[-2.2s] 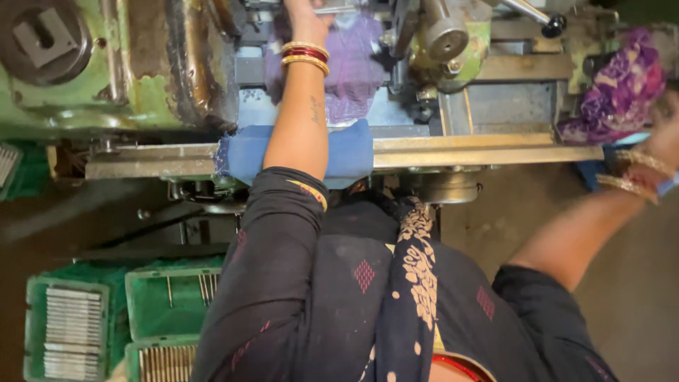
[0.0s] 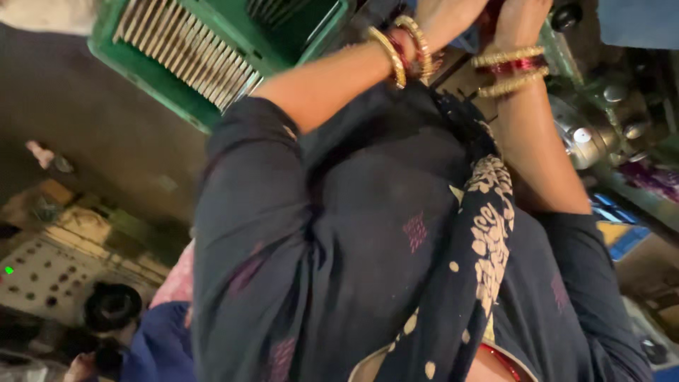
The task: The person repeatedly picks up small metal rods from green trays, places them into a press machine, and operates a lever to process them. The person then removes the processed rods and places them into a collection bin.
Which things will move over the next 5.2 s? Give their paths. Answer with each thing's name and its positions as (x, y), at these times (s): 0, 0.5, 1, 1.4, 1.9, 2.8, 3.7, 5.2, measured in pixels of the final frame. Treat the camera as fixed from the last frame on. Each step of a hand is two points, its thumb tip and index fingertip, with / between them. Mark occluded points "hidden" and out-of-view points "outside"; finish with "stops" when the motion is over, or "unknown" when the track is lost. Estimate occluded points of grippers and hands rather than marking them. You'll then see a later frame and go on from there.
steel rod: hidden hidden hidden hidden outside outside (414, 8) outside

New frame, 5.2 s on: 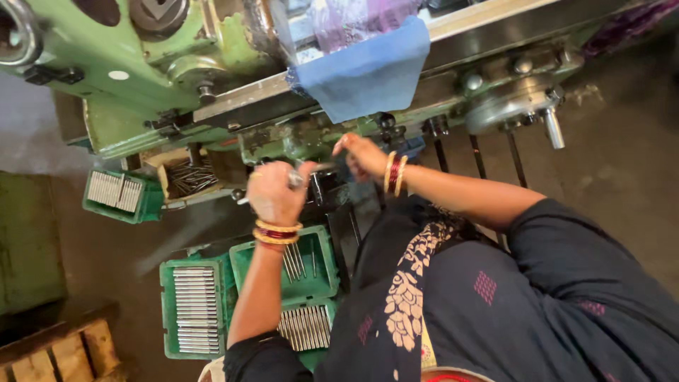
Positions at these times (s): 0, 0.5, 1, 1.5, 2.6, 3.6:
steel rod: (296, 180) (288, 230) (302, 213) (302, 226) hidden hidden
metal ring clamp with pin: (297, 179) (289, 229) (303, 212) (302, 225) hidden hidden
small metal key: (343, 142) (452, 156) (390, 156) (419, 151) hidden hidden
left hand: (308, 164)/(286, 180) (301, 213)/(294, 233) (315, 200)/(307, 218) (316, 211)/(310, 230) unknown
right hand: (345, 139)/(340, 155) (444, 152)/(439, 156) (383, 156)/(379, 162) (411, 152)/(407, 159) unknown

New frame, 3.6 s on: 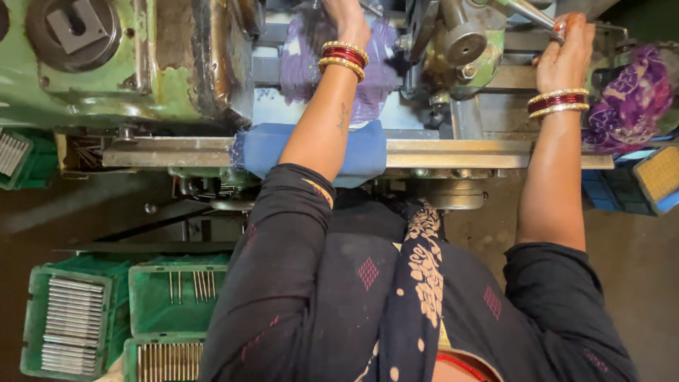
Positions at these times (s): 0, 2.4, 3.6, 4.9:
steel rod: hidden (347, 9) (225, 208) hidden
metal ring clamp with pin: hidden hidden (219, 211) (370, 144)
left hand: outside outside (230, 207)/(217, 202) (236, 262)/(224, 262)
right hand: (565, 46)/(557, 29) outside (342, 203)/(341, 202) (384, 151)/(384, 153)

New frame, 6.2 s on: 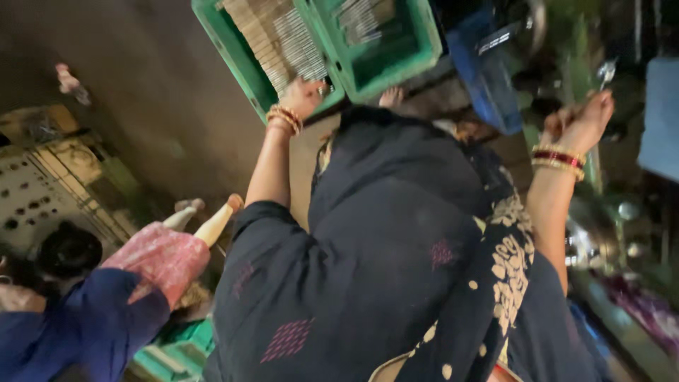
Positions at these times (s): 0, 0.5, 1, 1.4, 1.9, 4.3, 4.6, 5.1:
steel rod: (316, 89) (289, 57) (501, 66) (503, 85) (541, 73) (422, 38) (443, 47) (524, 129)
metal ring clamp with pin: (606, 72) (592, 76) (547, 44) (548, 61) (528, 61) (424, 38) (444, 47) (527, 130)
small metal key: hidden hidden hidden (555, 79) hidden hidden (524, 178) (564, 172)
left hand: (324, 90)/(329, 87) (293, 25)/(301, 9) (548, 60)/(570, 40) (549, 67)/(560, 59) (563, 77)/(559, 63) (451, 48)/(421, 38) (468, 61)/(442, 48) (553, 144)/(531, 121)
right hand: (610, 93)/(592, 97) (593, 93)/(576, 97) (547, 67)/(530, 72) (572, 88)/(554, 91) (530, 61)/(499, 89) (531, 209)/(524, 205) (520, 171)/(509, 169) (551, 180)/(552, 171)

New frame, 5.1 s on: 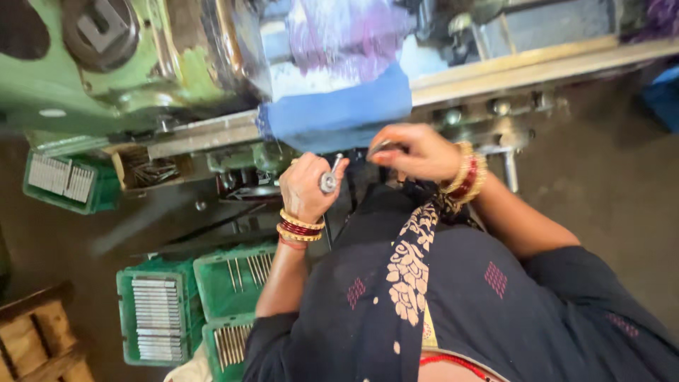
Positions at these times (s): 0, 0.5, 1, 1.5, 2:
steel rod: (328, 183) outside outside hidden hidden
metal ring clamp with pin: (329, 180) outside (299, 1) hidden hidden
left hand: (348, 159)/(322, 178) outside outside outside outside
right hand: (384, 157)/(378, 154) outside outside outside outside

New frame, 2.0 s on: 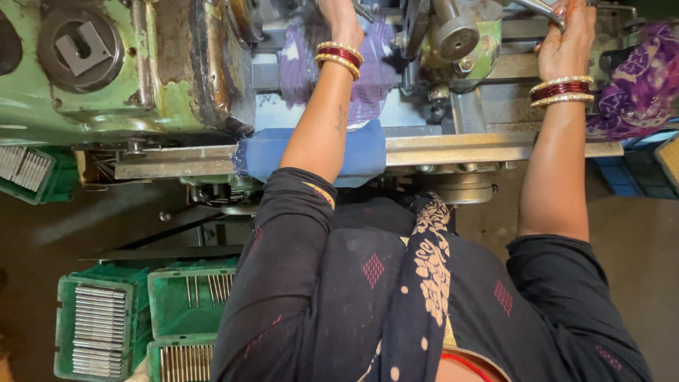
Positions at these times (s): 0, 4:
left hand: outside (257, 65)/(239, 73)
right hand: (564, 17)/(557, 7) (501, 173)/(506, 171)

